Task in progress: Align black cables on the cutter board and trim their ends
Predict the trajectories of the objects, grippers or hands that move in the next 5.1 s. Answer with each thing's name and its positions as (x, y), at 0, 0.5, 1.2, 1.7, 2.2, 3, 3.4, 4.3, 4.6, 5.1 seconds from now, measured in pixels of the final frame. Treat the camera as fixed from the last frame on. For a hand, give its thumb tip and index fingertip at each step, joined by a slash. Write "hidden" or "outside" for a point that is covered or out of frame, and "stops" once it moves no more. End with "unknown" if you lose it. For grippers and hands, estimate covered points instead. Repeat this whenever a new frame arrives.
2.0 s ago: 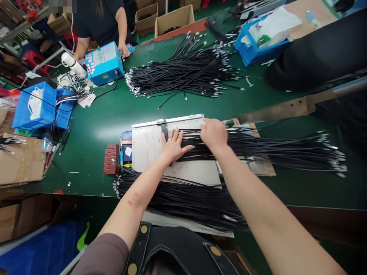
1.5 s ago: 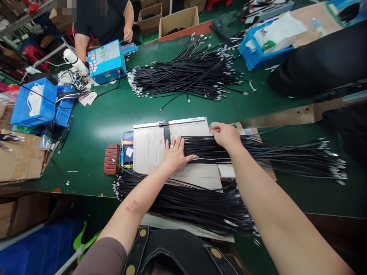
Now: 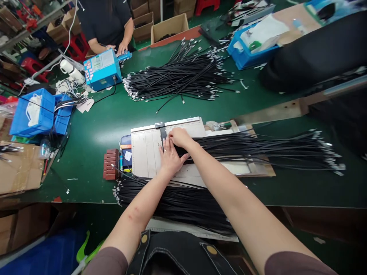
bundle of black cables: (249, 147) (248, 148) (247, 143) (244, 141) (246, 145) (239, 147) (239, 148) stops
left hand: (188, 153)/(171, 139) (189, 152)/(175, 138) (184, 149)/(173, 137) (181, 149)/(171, 137) (185, 152)/(174, 139) (177, 145)/(168, 122) (173, 144)/(162, 124) (176, 153)/(167, 131) (173, 153)/(164, 130) (170, 158)/(155, 140)
right hand: (170, 137)/(169, 139) (208, 145)/(210, 134) (286, 153)/(266, 153) (357, 126)/(316, 128) (305, 135)/(298, 132) (199, 149)/(201, 137) stops

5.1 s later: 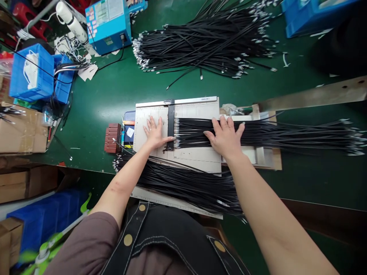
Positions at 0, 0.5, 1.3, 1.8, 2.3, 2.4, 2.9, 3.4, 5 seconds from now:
left hand: (173, 139)/(161, 118) (178, 136)/(167, 114) (177, 137)/(164, 115) (180, 139)/(167, 115) (178, 140)/(165, 118) (179, 143)/(167, 119) (172, 142)/(164, 120) (178, 142)/(165, 119) (200, 134)/(188, 116)
right hand: (206, 131)/(213, 119) (206, 131)/(212, 119) (207, 131)/(213, 118) (207, 131)/(213, 118) (207, 131)/(212, 118) (207, 131)/(212, 118) (206, 130)/(212, 118) (207, 131)/(212, 118) (217, 128)/(224, 117)

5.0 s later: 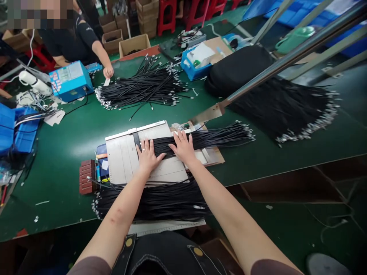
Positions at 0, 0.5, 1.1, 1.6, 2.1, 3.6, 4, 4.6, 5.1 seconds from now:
bundle of black cables: (195, 141) (198, 140) (200, 140) (207, 143) (233, 166) hidden hidden hidden hidden
metal cutter blade arm: (228, 101) (239, 115) (250, 112) (221, 105) stops
right hand: (173, 145)/(175, 136) (339, 72)/(294, 81) (298, 136)/(306, 104) (217, 144)/(206, 135) unknown

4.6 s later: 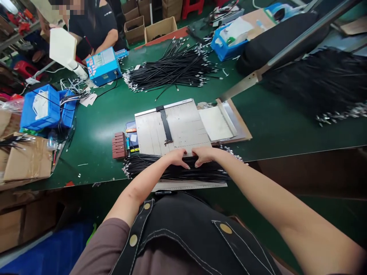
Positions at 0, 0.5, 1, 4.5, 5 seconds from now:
bundle of black cables: (189, 161) (189, 155) (193, 150) (253, 109) (246, 110)
left hand: (189, 169)/(186, 154) (190, 164)/(187, 155) (188, 160)/(184, 157) (198, 133)/(199, 136) (196, 125)/(190, 119)
right hand: (197, 166)/(193, 157) (201, 160)/(190, 154) (203, 152)/(194, 142) unknown

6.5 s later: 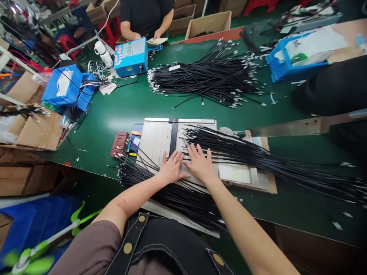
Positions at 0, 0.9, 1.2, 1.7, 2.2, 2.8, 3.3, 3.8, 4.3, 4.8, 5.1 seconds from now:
bundle of black cables: (264, 161) (257, 157) (256, 156) (262, 158) (265, 157) (262, 157) stops
left hand: (189, 174)/(183, 155) (190, 165)/(187, 147) (183, 159)/(178, 142) (185, 153)/(181, 139) (185, 155)/(181, 141) (182, 145)/(180, 133) (194, 156)/(186, 141) (190, 151)/(183, 136) (185, 142)/(182, 131) (191, 149)/(185, 135) (192, 148)/(184, 133)
right hand: (184, 158)/(186, 147) (188, 154)/(191, 144) (178, 152)/(180, 141) (181, 151)/(182, 141) (182, 149)/(182, 139) (180, 146)/(180, 137) (191, 145)/(192, 137) (191, 144)/(192, 134) (182, 144)/(182, 136) (192, 143)/(192, 135) (191, 142)/(191, 134)

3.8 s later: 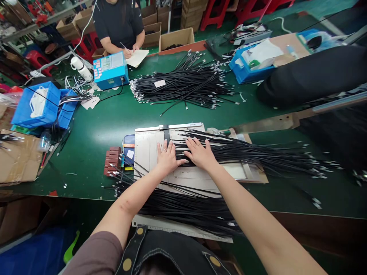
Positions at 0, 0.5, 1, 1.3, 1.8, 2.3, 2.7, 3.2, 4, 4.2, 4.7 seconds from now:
left hand: (186, 158)/(176, 144) (180, 150)/(175, 139) (187, 156)/(178, 142) (187, 155)/(176, 141) (182, 155)/(175, 143) (192, 157)/(182, 143) (177, 154)/(171, 142) (183, 150)/(177, 138) (188, 153)/(177, 140) (185, 157)/(175, 144) (185, 148)/(176, 137)
right hand: (185, 150)/(184, 141) (177, 152)/(174, 143) (185, 149)/(184, 141) (185, 149)/(182, 141) (176, 151)/(174, 143) (188, 150)/(187, 141) (174, 151)/(172, 141) (179, 148)/(177, 140) (188, 140)/(189, 134) (183, 148)/(183, 141) (181, 144)/(181, 135)

